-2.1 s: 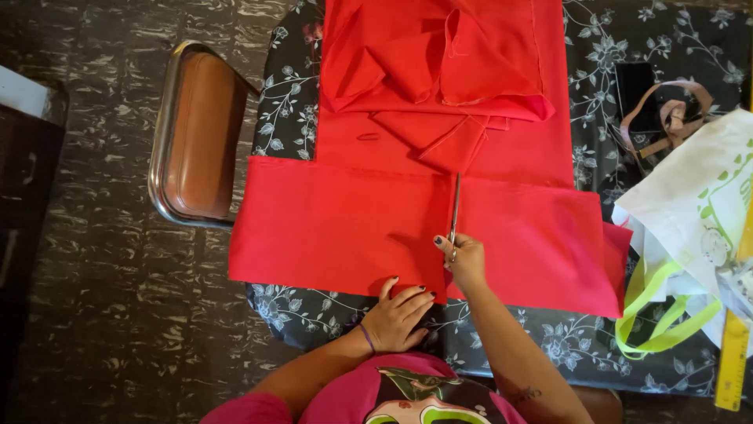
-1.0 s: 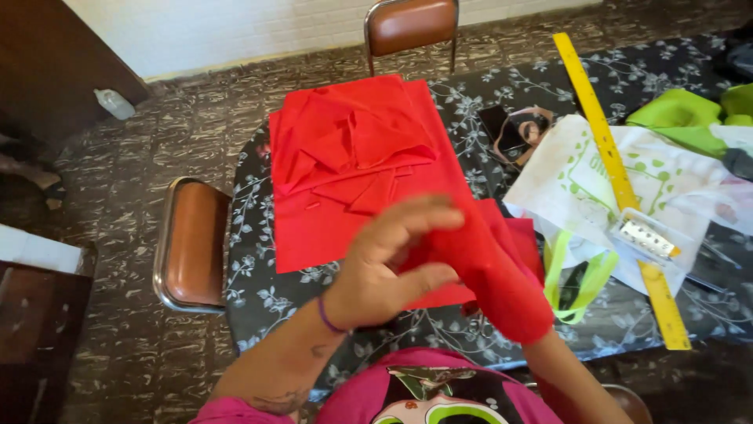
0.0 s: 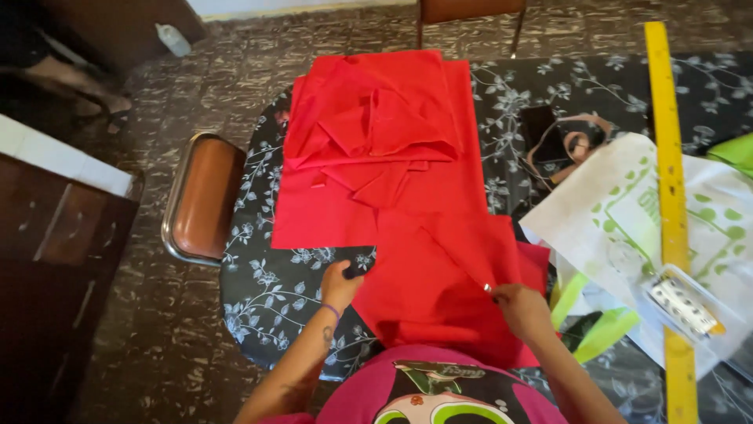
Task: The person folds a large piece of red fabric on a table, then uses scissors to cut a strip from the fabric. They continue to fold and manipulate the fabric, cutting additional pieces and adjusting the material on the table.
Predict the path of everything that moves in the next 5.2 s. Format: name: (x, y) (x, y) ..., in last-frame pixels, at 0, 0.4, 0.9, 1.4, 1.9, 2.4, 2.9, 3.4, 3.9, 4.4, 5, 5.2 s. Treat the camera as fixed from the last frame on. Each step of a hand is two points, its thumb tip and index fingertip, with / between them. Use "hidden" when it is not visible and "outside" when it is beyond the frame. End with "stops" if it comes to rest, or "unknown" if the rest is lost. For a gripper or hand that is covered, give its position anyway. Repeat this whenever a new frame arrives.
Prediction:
red fabric strip: (435, 300) (473, 293) (473, 294) (477, 310) (477, 310) (477, 310) (477, 310) (502, 303) (443, 278) (325, 311) (351, 257) (381, 273)
large red fabric piece: (371, 118) (371, 118) (367, 116) (350, 133) (334, 183) (345, 191) (360, 196) (359, 189) (348, 207) (250, 240) stops
left hand: (363, 277)/(349, 262) (382, 201)/(373, 180) (382, 163)/(385, 160) (412, 237)/(416, 239) (347, 255)/(359, 250) (266, 258)/(266, 250) (289, 262)/(282, 258) (285, 270)/(280, 265) (291, 253)/(281, 231) (307, 245)/(319, 249) (239, 267)/(255, 267) (284, 309)/(290, 308)
right hand: (501, 296)/(492, 293) (521, 255)/(513, 252) (496, 271)/(506, 255) (429, 260)/(431, 224) (418, 294)/(414, 280) (519, 258)/(514, 257) (511, 287)/(521, 275) (551, 277)/(550, 273) (477, 228)/(472, 222) (371, 280)/(371, 254) (490, 279)/(474, 269) (490, 327)/(480, 317)

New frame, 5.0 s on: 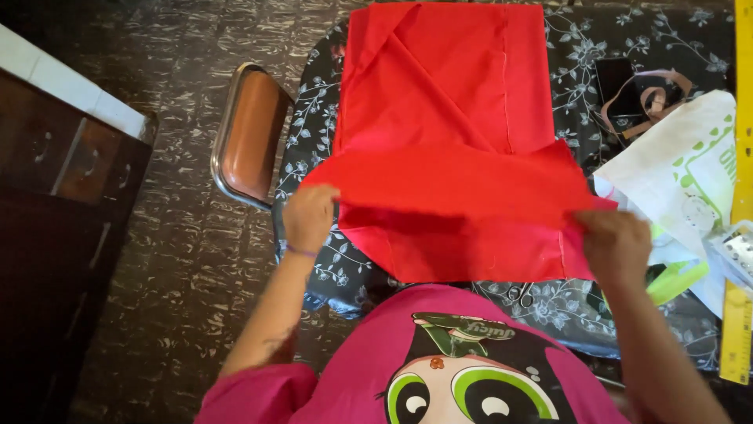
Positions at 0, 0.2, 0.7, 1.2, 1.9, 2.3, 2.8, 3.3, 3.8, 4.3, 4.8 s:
red fabric strip: (453, 185) (455, 213) (454, 230) (450, 232) (445, 193) (440, 223) (438, 227) (442, 226) (445, 227) (445, 229) (471, 184)
left hand: (326, 192)/(340, 194) (349, 246)/(354, 245) (407, 280)/(402, 280) (334, 257)/(316, 255) (300, 196)/(297, 198) (320, 258)/(317, 264) (328, 266)/(318, 267) (336, 266)/(328, 266) (342, 272)/(330, 268) (334, 265)/(323, 263) (312, 239)/(306, 242)
right hand: (590, 217)/(573, 207) (563, 271)/(553, 262) (545, 282)/(558, 290) (551, 285)/(554, 297) (597, 187)/(600, 184) (566, 259)/(572, 259) (558, 277)/(567, 274) (552, 277)/(565, 276) (553, 274)/(568, 273) (583, 294)/(560, 267) (623, 240)/(631, 228)

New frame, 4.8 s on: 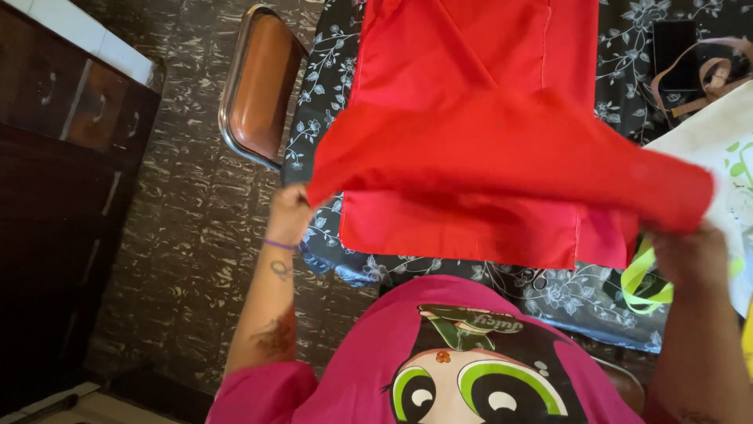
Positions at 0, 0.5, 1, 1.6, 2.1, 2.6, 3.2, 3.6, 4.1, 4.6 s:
red fabric strip: (500, 153) (468, 212) (466, 209) (465, 275) (469, 270) (471, 283) (462, 292) (456, 288) (451, 286) (463, 290)
large red fabric piece: (453, 77) (453, 77) (453, 77) (453, 77) (453, 77) (445, 153) (446, 147) (453, 154) (452, 155) (457, 151)
left hand: (323, 201)/(317, 204) (354, 231)/(356, 204) (381, 205)/(373, 202) (343, 287)/(347, 280) (357, 240)/(342, 230) (346, 247)/(346, 244) (339, 260)/(336, 257) (343, 252)/(335, 250) (333, 246)/(330, 243) (337, 248)/(334, 246)
right hand: (656, 226)/(668, 214) (580, 246)/(574, 233) (543, 225)/(547, 214) (592, 307)/(578, 303) (573, 257)/(600, 241) (598, 277)/(606, 276) (584, 292)/(589, 290) (582, 284)/(585, 277) (577, 282)/(583, 278) (578, 278)/(588, 280)

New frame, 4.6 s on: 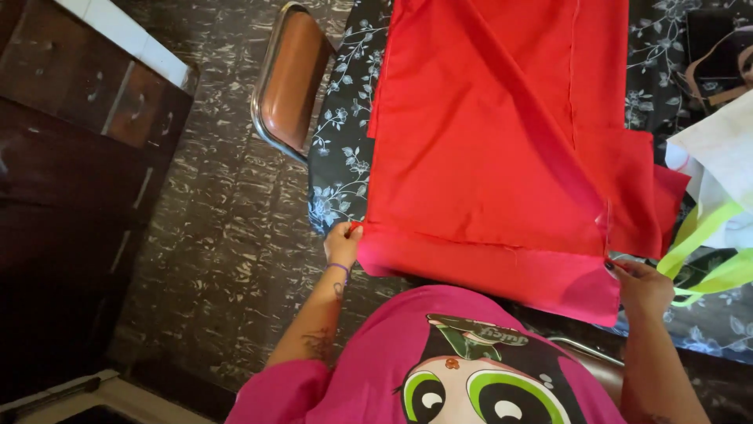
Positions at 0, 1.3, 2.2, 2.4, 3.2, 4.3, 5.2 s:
red fabric strip: (486, 272) (480, 261) (529, 152) (527, 159) (547, 141) (567, 33) (463, 218)
large red fabric piece: (482, 130) (489, 118) (489, 50) (485, 43) (498, 47) outside (486, 91)
left hand: (359, 228)/(356, 226) (358, 216)/(354, 215) (331, 107)/(319, 102) (333, 97)/(320, 95) (336, 109)/(317, 111) outside (362, 173)/(353, 168)
right hand: (607, 262)/(617, 264) (630, 252)/(633, 250) outside outside outside outside (593, 204)/(607, 199)

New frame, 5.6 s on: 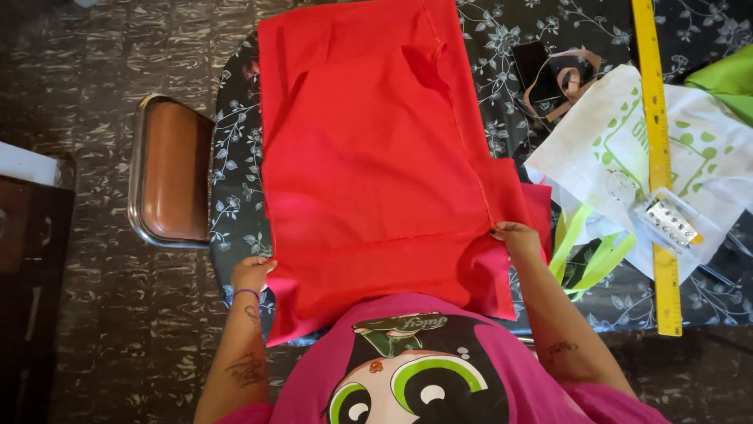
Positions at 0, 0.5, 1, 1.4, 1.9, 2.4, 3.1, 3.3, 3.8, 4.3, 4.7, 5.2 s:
red fabric strip: (388, 274) (390, 270) (397, 213) (392, 226) (424, 261) (466, 270) (565, 306) (595, 327) (625, 370) (624, 383) stops
large red fabric piece: (371, 153) (369, 156) (421, 123) (436, 136) (464, 142) (457, 170) (387, 215) (412, 209) (431, 245) (424, 238) stops
left hand: (277, 264)/(267, 262) (266, 258)/(267, 252) (189, 229)/(195, 214) (129, 216)/(128, 194) (88, 176)/(80, 146) (244, 170)/(235, 135) (655, 204)/(658, 179) (709, 242)/(707, 214) (745, 273)/(737, 238) outside/(719, 281) outside/(725, 293) (699, 326)/(686, 300)
right hand: (491, 233)/(497, 225) (513, 222)/(511, 212) (621, 192)/(620, 182) (715, 203)/(725, 190) outside outside outside outside outside (742, 263)/outside outside (702, 279)/outside

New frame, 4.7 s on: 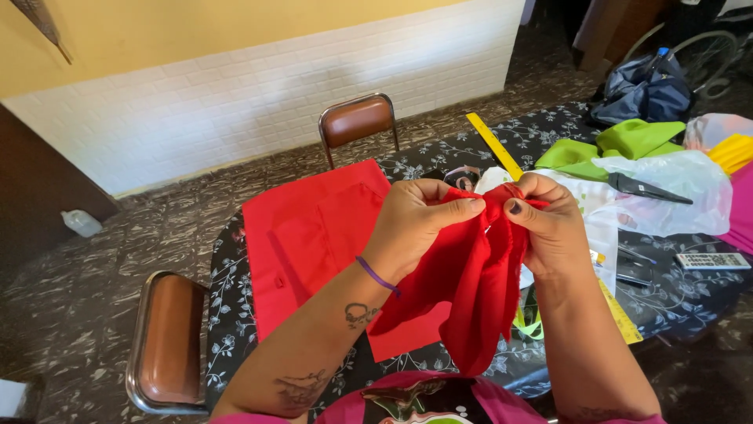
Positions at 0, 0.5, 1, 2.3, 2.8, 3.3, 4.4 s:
red fabric strip: (482, 289) (482, 288) (497, 303) (469, 312) (470, 310) (442, 318) (465, 310)
large red fabric piece: (347, 241) (347, 241) (359, 242) (354, 236) (349, 238) (348, 249) (365, 241)
left hand: (483, 203)/(468, 211) (476, 233)/(467, 225) (505, 267)/(499, 250) (481, 247)/(472, 245) (472, 257)/(469, 234) (427, 227)/(453, 215) (469, 268)/(479, 230)
right hand: (505, 207)/(515, 209) (483, 221)/(500, 212) (488, 227)/(500, 218) (482, 250)/(483, 249) (482, 250)/(482, 249) (456, 261)/(462, 263) (511, 235)/(516, 254)

